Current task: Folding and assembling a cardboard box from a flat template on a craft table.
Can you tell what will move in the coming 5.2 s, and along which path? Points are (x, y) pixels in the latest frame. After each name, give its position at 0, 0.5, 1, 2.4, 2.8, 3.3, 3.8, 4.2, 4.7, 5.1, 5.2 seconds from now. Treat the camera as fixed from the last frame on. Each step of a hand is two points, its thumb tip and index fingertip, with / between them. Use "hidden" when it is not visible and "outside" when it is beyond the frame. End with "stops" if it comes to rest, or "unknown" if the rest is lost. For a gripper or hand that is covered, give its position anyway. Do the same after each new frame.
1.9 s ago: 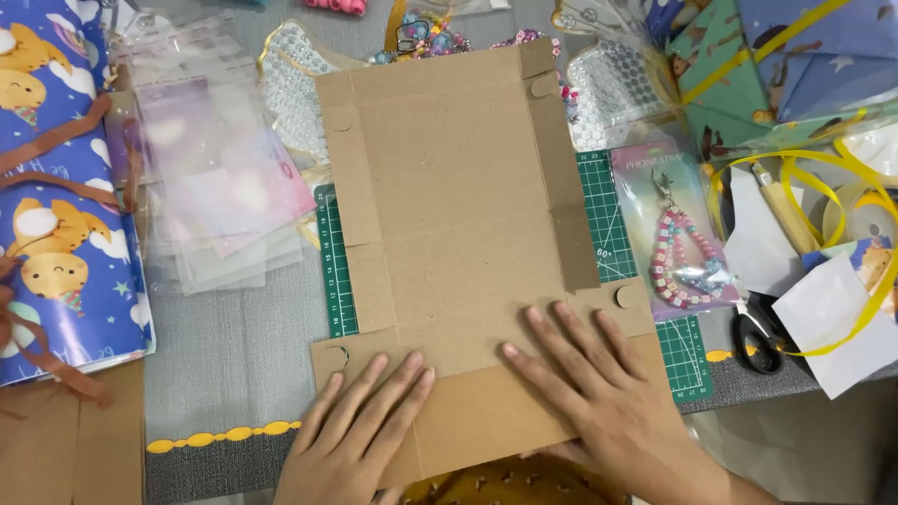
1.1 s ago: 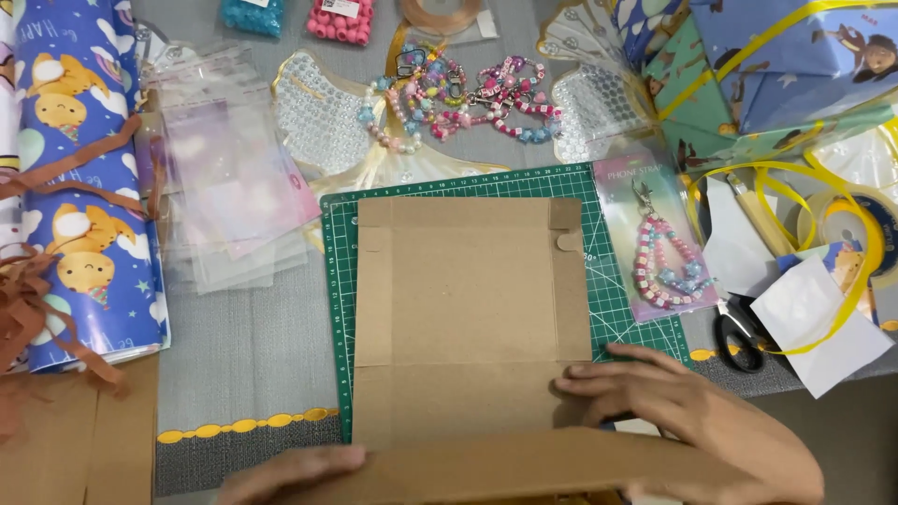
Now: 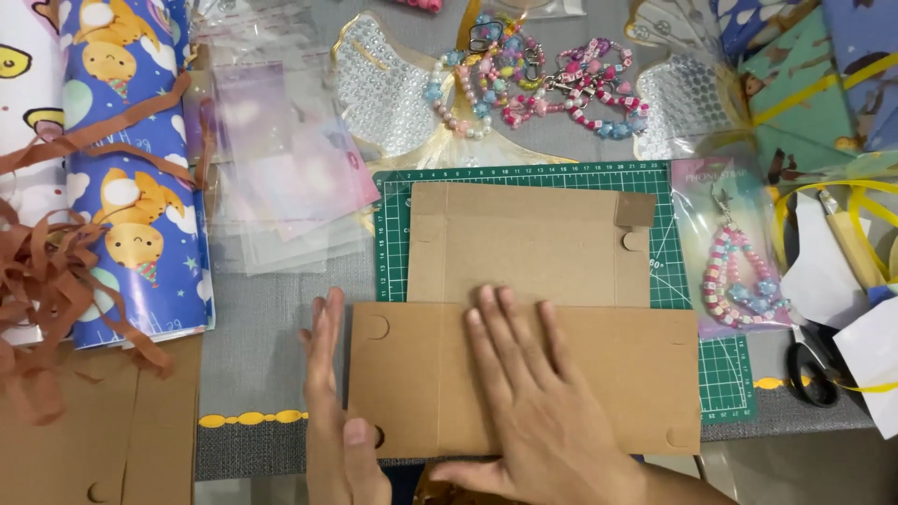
brown cardboard box template: (526, 320) (531, 320) (528, 315) (538, 329) (530, 319) (515, 302) (515, 291) (517, 303) (530, 326) (518, 313) (506, 306)
left hand: (354, 420)/(325, 311) (498, 466)/(445, 316) (484, 489)/(473, 416) (510, 375)/(494, 284) (507, 370)/(510, 294) (547, 380)/(516, 278) (542, 375)/(510, 278) (534, 375)/(511, 282) (500, 399)/(540, 312) (512, 373)/(502, 300) (508, 373)/(492, 299)
right hand: (425, 482)/(468, 314) (476, 493)/(494, 325) (626, 391)/(641, 309) (489, 495)/(462, 450) (646, 383)/(689, 313) (571, 458)/(589, 319) (540, 311)/(553, 190) (520, 275)/(551, 169) (562, 417)/(588, 299) (567, 426)/(577, 314) (568, 406)/(568, 303)

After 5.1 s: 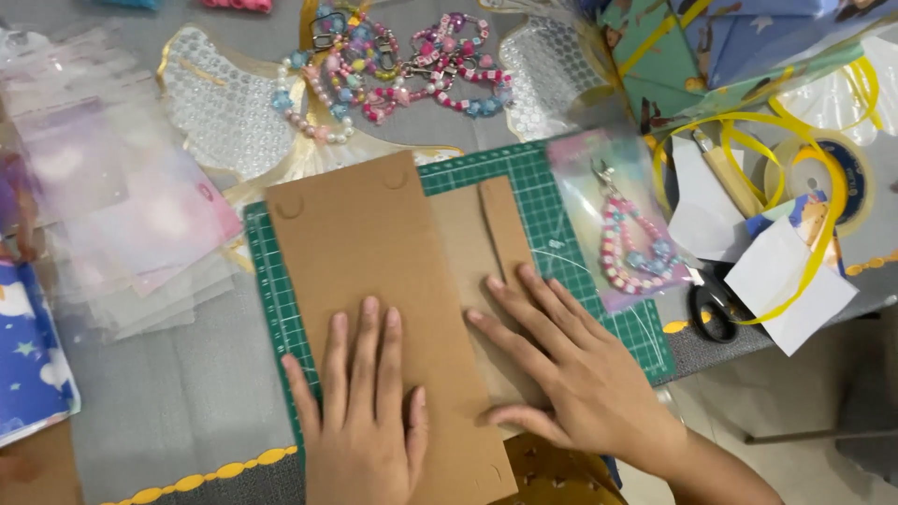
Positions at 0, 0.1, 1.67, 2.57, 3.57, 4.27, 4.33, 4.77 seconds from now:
brown cardboard box template: (414, 323) (400, 319) (384, 330) (395, 315) (384, 311) stops
left hand: (421, 386)/(393, 314) (417, 386)/(383, 314) outside (559, 437)/(498, 317) (562, 461)/(559, 339) (581, 368)/(587, 322) (581, 368)/(591, 323) (584, 369)/(597, 324)
right hand: (483, 427)/(473, 312) (479, 408)/(461, 303) (618, 318)/(609, 284) (565, 409)/(565, 318) (602, 311)/(591, 307) (667, 340)/(627, 339) (655, 349)/(622, 344) (633, 347)/(629, 329)

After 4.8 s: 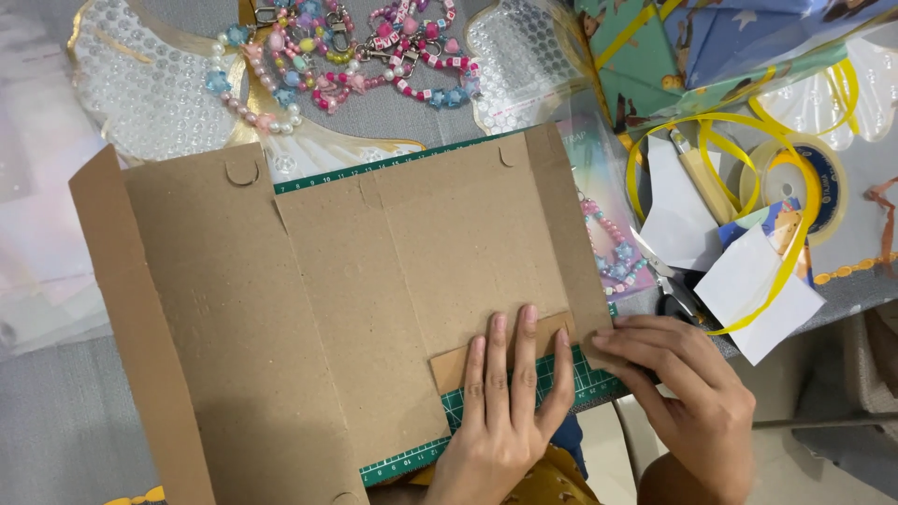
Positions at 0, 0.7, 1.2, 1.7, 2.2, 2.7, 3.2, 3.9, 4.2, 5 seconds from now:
brown cardboard box template: (344, 316) (346, 312) (365, 308) (357, 315) (361, 301) (374, 305) (348, 319) (334, 308) (328, 308) (322, 304)
left hand: (555, 379)/(569, 335) (564, 385)/(572, 338) (405, 471)/(365, 402) (413, 446)/(358, 399) (390, 395)/(375, 367) outside/(324, 417) outside/(207, 490) outside/(307, 385) outside/(241, 424) (131, 483)/outside
right hand: (606, 359)/(602, 341) (598, 323)/(595, 304) (538, 382)/(518, 347) (418, 441)/(438, 373) (424, 378)/(437, 343) (423, 381)/(414, 371) (425, 386)/(418, 372) (423, 395)/(415, 368) (426, 386)/(417, 370) (422, 387)/(416, 376)

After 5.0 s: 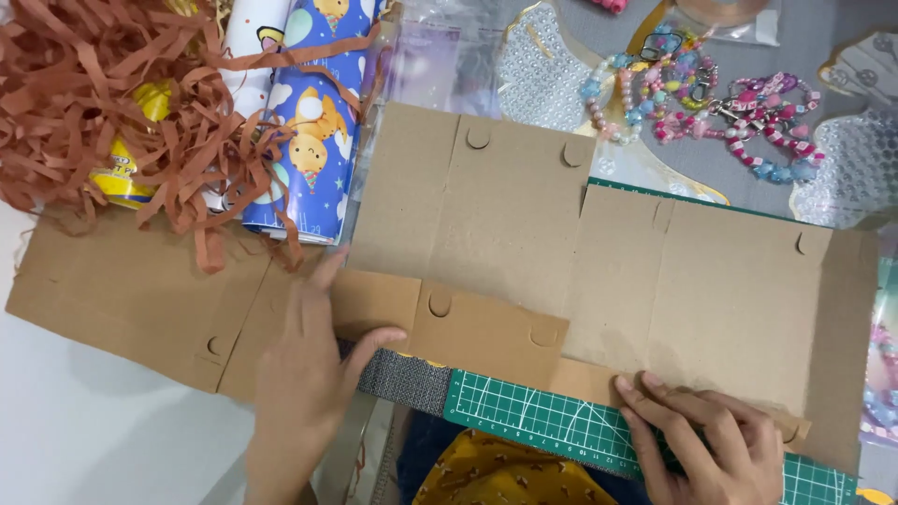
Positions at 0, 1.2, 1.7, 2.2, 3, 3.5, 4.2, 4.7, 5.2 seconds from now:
brown cardboard box template: (589, 281) (578, 285) (590, 292) (564, 311) (554, 296) (554, 290) (563, 289) (561, 300) (549, 316)
left hand: (396, 331)/(337, 254) (438, 417)/(433, 414) (576, 412)/(598, 322) (655, 500)/(691, 409) (664, 482)/(683, 403) (674, 479)/(696, 394) (674, 475)/(706, 389) (672, 476)/(704, 388) outside/(700, 437)
right hand: (621, 395)/(629, 382) (619, 424)/(631, 388) (694, 429)/(722, 386) (698, 460)/(705, 449) (699, 361)/(710, 299) (695, 396)/(742, 293) (857, 337)/(862, 294) (821, 372)/(852, 305) (871, 383)/outside

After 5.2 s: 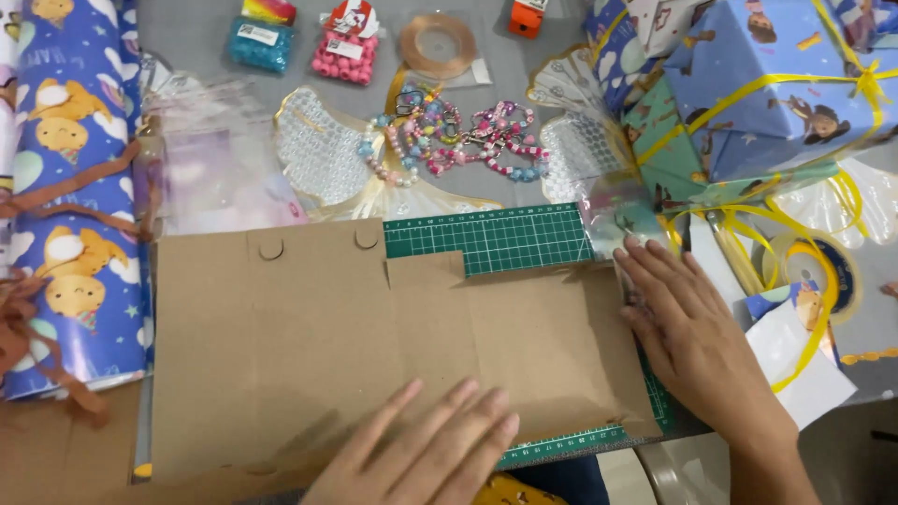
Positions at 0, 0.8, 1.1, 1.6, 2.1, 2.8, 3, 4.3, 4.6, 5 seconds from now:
brown cardboard box template: (393, 358) (401, 361) (396, 352) (398, 357) (397, 354) (421, 368) (421, 370) (416, 375) (420, 382) (424, 373)
left hand: outside/(513, 413) (451, 341)/(417, 255) (435, 336)/(437, 302) (457, 354)/(435, 295) (398, 309)/(381, 242) (382, 388)/(356, 305) (406, 429)/(369, 301) (168, 313)/(191, 306) (156, 401)/(216, 334) (289, 419)/(234, 334)
right hand: (626, 312)/(615, 253) (497, 321)/(475, 288) (496, 324)/(474, 295) (476, 340)/(455, 285) (477, 338)/(457, 288) (485, 345)/(459, 291) (485, 345)/(458, 293) (490, 350)/(463, 297) stops

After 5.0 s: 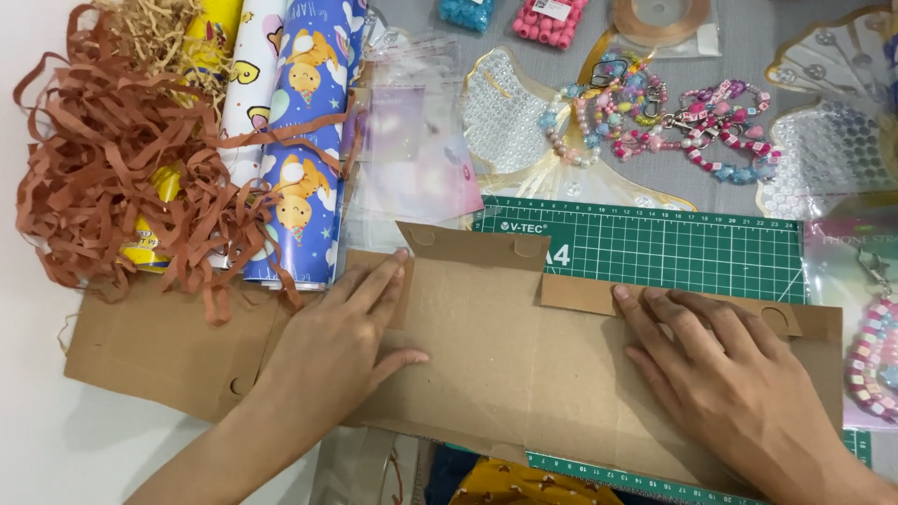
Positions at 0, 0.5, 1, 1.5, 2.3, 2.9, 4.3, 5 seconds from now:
brown cardboard box template: (561, 358) (561, 362) (560, 358) (562, 367) (555, 364) (547, 364) (615, 339) (609, 337)
left hand: (426, 357)/(397, 269) (422, 356)/(416, 266) (453, 310)/(418, 216) (496, 426)/(484, 294) (483, 428)/(480, 311) (414, 419)/(393, 378) (537, 441)/(536, 447) (558, 444)/(570, 466)
right hand: (640, 359)/(622, 291) (642, 361)/(622, 293) (640, 356)/(623, 293) (642, 358)/(624, 293) (633, 348)/(615, 289) outside/(748, 447) (727, 463)/(751, 412) outside/(629, 425)

